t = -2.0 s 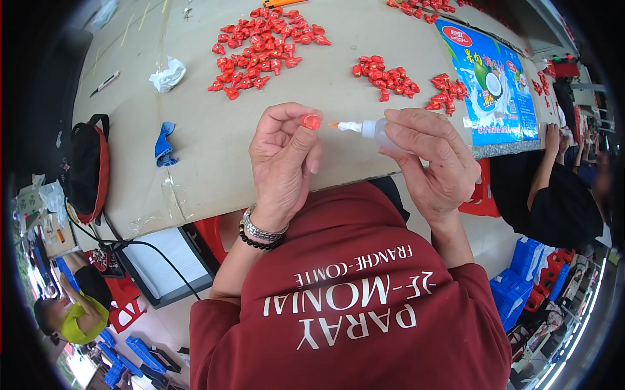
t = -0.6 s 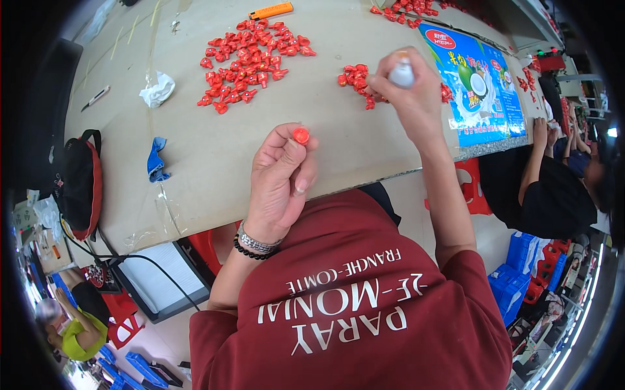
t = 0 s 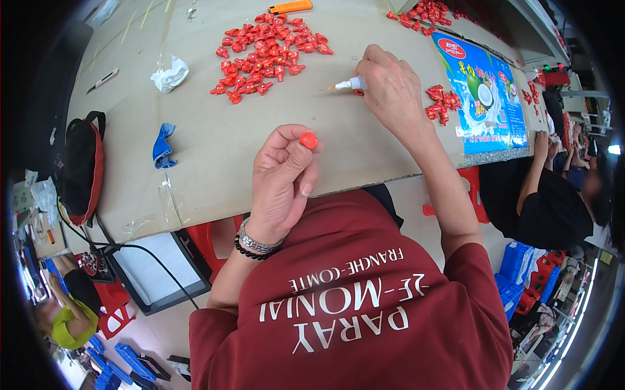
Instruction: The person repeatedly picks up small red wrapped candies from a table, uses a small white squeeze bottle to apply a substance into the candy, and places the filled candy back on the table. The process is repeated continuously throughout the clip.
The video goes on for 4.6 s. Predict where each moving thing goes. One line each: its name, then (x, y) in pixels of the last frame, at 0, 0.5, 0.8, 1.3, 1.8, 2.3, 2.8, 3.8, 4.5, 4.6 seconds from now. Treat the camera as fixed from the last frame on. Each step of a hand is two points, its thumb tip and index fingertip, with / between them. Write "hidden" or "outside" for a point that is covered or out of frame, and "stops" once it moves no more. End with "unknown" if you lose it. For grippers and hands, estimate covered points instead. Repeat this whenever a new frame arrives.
small white squeeze bottle: (355, 84) (389, 83) (390, 103) (394, 115) (371, 133) (374, 135) (397, 141) (384, 154) (380, 138) (383, 133)
red cone-shaped candy piece: (309, 140) (312, 139) (319, 136) (325, 131) (288, 117) (294, 121) (336, 136) (340, 146) (336, 131) (335, 130)
small red candy piece: hidden (350, 98) (347, 117) (351, 121) (354, 127) (356, 130) (354, 132) (347, 145) (344, 131) (344, 130)
left hand: (302, 143)/(308, 135) (305, 140)/(313, 133) (311, 136)/(319, 130) (317, 134)/(322, 127) (281, 123)/(289, 115) (286, 126)/(294, 120) (330, 139)/(331, 135) (334, 155)/(336, 146) (330, 134)/(333, 131) (326, 130)/(330, 128)
right hand: (371, 82)/(370, 80) (358, 93)/(357, 92) (355, 113)/(357, 109) (358, 114)/(361, 108) (369, 130)/(365, 121) (370, 132)/(366, 125) (360, 140)/(367, 135) (352, 152)/(362, 147) (355, 142)/(357, 131) (356, 138)/(356, 124)

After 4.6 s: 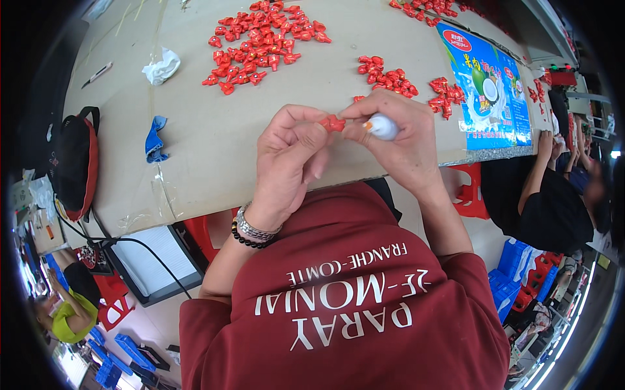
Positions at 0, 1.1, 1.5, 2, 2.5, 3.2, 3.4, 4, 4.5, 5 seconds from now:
small white squeeze bottle: (382, 127) (380, 131) (380, 132) (467, 90) (462, 72) (411, 96) (402, 106) (404, 131) (397, 139) (395, 140)
red cone-shaped candy piece: (329, 123) (335, 139) (337, 138) (430, 77) (434, 70) (439, 72) stops
small red candy piece: (338, 124) (341, 133) (342, 133) (439, 80) (441, 71) stops
red cone-shaped candy piece: hidden hidden hidden hidden (324, 37) (318, 100) (312, 111) (316, 122) (323, 126) (321, 130)
left hand: (320, 122)/(325, 120) (324, 130)/(331, 138) (326, 128)/(333, 135) (320, 75)/(312, 61) (319, 39)/(312, 32) (303, 97)/(317, 93) (300, 108)/(310, 99) (311, 126)/(324, 111) (314, 132)/(326, 121) (317, 135)/(321, 124)
right hand: (352, 131)/(352, 116) (344, 137)/(348, 129) (346, 134)/(349, 127) (442, 81)/(445, 76) (448, 72)/(453, 66) (398, 105)/(402, 83) (393, 118)/(396, 89) (397, 146)/(421, 125) (406, 147)/(409, 132) (400, 149)/(406, 138)

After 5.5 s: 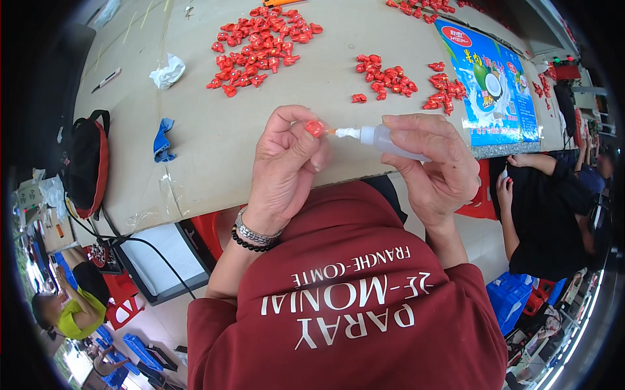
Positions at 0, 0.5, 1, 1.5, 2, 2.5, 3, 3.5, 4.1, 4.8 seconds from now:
small white squeeze bottle: (387, 139) (389, 138) (387, 135) (388, 133) (382, 138) (421, 107) (392, 87) (372, 112) (380, 119) (365, 131)
small red candy piece: (358, 97) (358, 97) (358, 97) (358, 97) (358, 97) (358, 97) (358, 97) (349, 105) (333, 118) (322, 132)
red cone-shaped candy piece: (313, 128) (314, 127) (314, 127) (310, 125) (307, 125) (300, 123) (295, 130) (302, 130) (308, 130) (311, 131)
left hand: (312, 131)/(311, 117) (312, 129)/(311, 117) (310, 126)/(310, 119) (307, 125)/(306, 117) (306, 129)/(299, 116) (299, 128)/(293, 115) (291, 136)/(293, 121) (298, 134)/(300, 121) (303, 135)/(304, 121) (307, 139)/(305, 126)
right hand: (390, 148)/(398, 134) (391, 148)/(399, 134) (392, 144)/(399, 129) (392, 143)/(398, 128) (385, 147)/(391, 132) (411, 123)/(427, 86) (375, 95)/(377, 76) (372, 110)/(361, 97) (340, 120)/(342, 108) (326, 137)/(334, 128)

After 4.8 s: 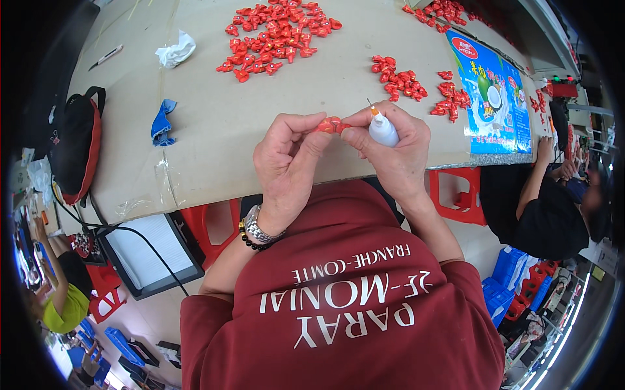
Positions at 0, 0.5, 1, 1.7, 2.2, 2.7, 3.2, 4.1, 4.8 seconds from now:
small white squeeze bottle: (382, 130) (374, 132) (370, 136) (369, 137) (371, 125) (387, 134) (389, 142) (432, 118) (455, 90)
small red candy piece: (341, 127) (341, 131) (342, 132) (343, 130) (341, 124) (355, 134) (362, 136) (403, 106) (436, 83)
red cone-shaped candy piece: (329, 125) (335, 130) (337, 130) (339, 129) (333, 123) (346, 136) (354, 139) (391, 105) (432, 76)
left hand: (324, 132)/(322, 119) (331, 133)/(330, 126) (333, 134)/(332, 129) (335, 135)/(333, 130) (329, 124)/(327, 118) (332, 130)/(335, 137) (348, 136)/(344, 139) (361, 127)/(349, 110) (297, 58)/(297, 47)
right hand: (342, 132)/(352, 124) (342, 136)/(350, 132) (339, 138)/(348, 132) (337, 138)/(348, 131) (341, 131)/(348, 127) (351, 136)/(355, 126) (350, 141)/(362, 135) (402, 107)/(408, 101) (444, 83)/(452, 78)

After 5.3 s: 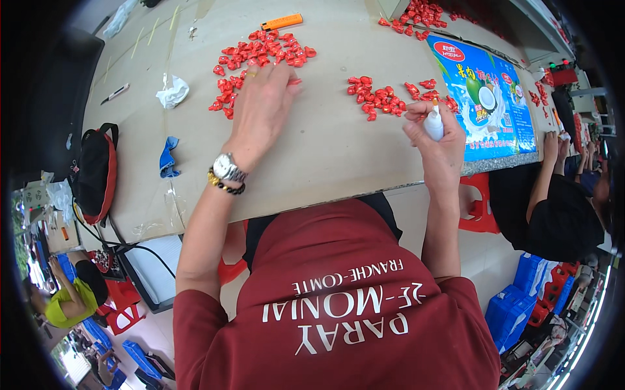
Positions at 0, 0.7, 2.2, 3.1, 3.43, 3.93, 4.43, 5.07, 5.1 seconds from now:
small white squeeze bottle: (434, 124) (377, 134) (380, 165) (383, 166) (381, 166) (381, 167) (383, 168) (390, 179) (390, 179)
red cone-shaped candy piece: (294, 82) (303, 141) (321, 151) stops
left hand: (298, 87)/(289, 82) (279, 130)/(304, 142) (303, 145)/(325, 155) (302, 150)/(323, 152) (301, 150)/(323, 153) (303, 149)/(323, 153) (309, 154)/(318, 146) (315, 158)/(312, 145) (316, 158)/(311, 146)
right hand: (406, 123)/(414, 109) (368, 152)/(374, 117) (375, 172)/(387, 161) (374, 176)/(391, 166) (374, 175)/(389, 165) (374, 173)/(390, 165) (375, 176)/(393, 169) (380, 191)/(402, 180) (379, 192)/(402, 181)

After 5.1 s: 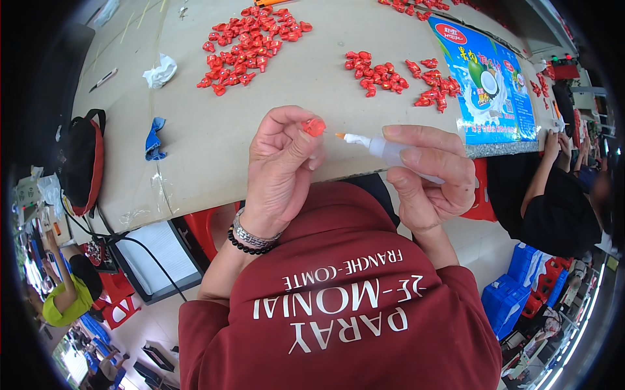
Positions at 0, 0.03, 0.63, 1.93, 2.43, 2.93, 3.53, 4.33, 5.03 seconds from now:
small white squeeze bottle: (394, 153) (395, 153) (392, 154) (443, 93) (387, 100) (391, 111) (390, 116) (393, 159) (388, 168)
red cone-shaped candy piece: (313, 127) (314, 128) (312, 130) (305, 124) (299, 128) (304, 125) (320, 132) (322, 133) (324, 142)
small red candy piece: hidden hidden hidden (370, 91) (370, 91) (372, 101) (341, 127) (332, 130) (329, 142)
left hand: (311, 131)/(306, 118) (312, 131)/(306, 119) (312, 134)/(305, 119) (291, 125)/(304, 123) (283, 128)/(300, 128) (291, 127)/(305, 129) (306, 133)/(317, 132) (308, 133)/(316, 138) (313, 141)/(312, 153)
right hand: (383, 167)/(408, 154) (383, 168)/(409, 155) (381, 175)/(408, 159) (426, 99)/(439, 74) (385, 93)/(378, 85) (382, 107)/(376, 95) (348, 124)/(350, 119) (347, 140)/(355, 137) (346, 153)/(349, 149)

